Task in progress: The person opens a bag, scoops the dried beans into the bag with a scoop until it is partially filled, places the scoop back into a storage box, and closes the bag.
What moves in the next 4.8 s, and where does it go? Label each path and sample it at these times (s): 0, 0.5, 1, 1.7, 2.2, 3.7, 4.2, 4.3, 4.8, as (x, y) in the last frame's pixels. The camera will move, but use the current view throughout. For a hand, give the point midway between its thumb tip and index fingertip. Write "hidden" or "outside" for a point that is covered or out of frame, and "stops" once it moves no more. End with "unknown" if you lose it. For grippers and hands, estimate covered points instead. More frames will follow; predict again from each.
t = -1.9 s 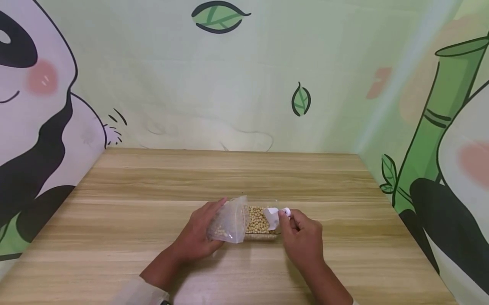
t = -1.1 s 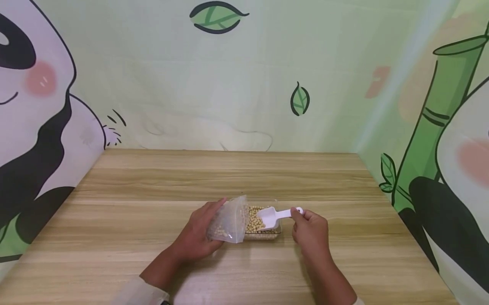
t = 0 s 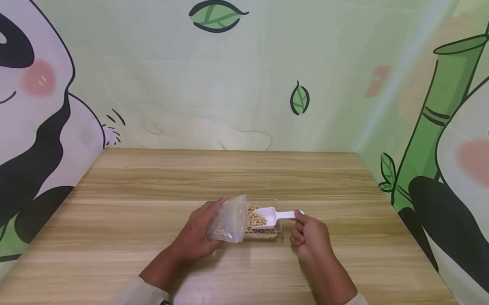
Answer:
white plastic scoop: (272, 217) (273, 215) (275, 212) (275, 211) (261, 211) (278, 209) (273, 210) (273, 212) (273, 215)
right hand: (287, 208) (289, 208) (294, 206) (295, 203) (280, 204) (283, 204) (270, 210) (269, 211) (278, 208)

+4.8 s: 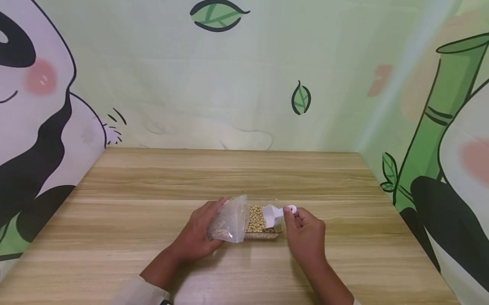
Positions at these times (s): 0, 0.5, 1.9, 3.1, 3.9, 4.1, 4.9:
white plastic scoop: (274, 214) (273, 216) (272, 214) (263, 209) (256, 212) (263, 210) (277, 207)
right hand: (279, 208) (284, 208) (291, 207) (284, 204) (283, 213) (291, 211) (280, 205)

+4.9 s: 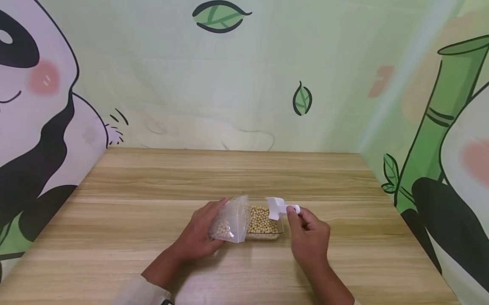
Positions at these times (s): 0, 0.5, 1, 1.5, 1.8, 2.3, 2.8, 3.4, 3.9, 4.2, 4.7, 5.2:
white plastic scoop: (278, 208) (274, 213) (275, 218) (271, 219) (269, 220) (272, 219) (275, 215) (279, 211) (264, 212) (256, 212) (250, 218) (254, 216)
right hand: (282, 206) (274, 219) (283, 211) (283, 210) (285, 213) (289, 210) (294, 207) (299, 205) (288, 207) (286, 214) (275, 218) (277, 215)

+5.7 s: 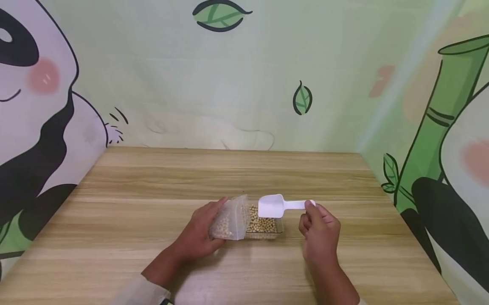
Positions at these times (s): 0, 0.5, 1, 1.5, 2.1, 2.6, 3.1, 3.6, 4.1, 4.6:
white plastic scoop: (280, 206) (280, 212) (276, 218) (273, 218) (269, 220) (271, 219) (276, 214) (278, 212) (267, 208) (246, 214)
right hand: (302, 208) (281, 208) (282, 213) (283, 208) (282, 210) (287, 209) (294, 207) (298, 204) (289, 203) (279, 217)

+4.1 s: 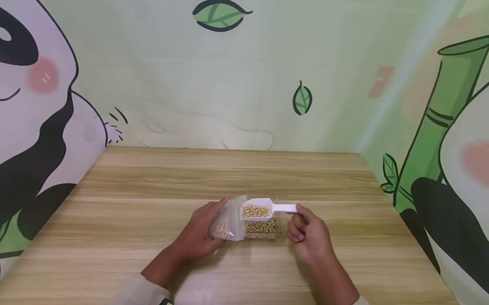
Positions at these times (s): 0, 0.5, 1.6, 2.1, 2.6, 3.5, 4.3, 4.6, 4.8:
white plastic scoop: (267, 208) (246, 214) (279, 206) (277, 212) (275, 215) (270, 218) stops
right hand: (288, 203) (278, 217) (294, 207) (276, 211) (280, 213) (282, 209) (285, 211) stops

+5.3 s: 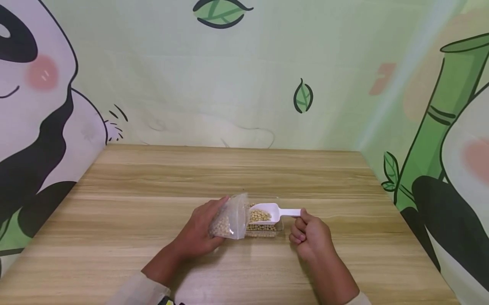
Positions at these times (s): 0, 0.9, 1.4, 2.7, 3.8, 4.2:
white plastic scoop: (274, 213) (281, 208) (267, 205) (257, 209) (280, 204) (278, 206)
right hand: (293, 207) (303, 203) (290, 202) (290, 211) (297, 204) (286, 202)

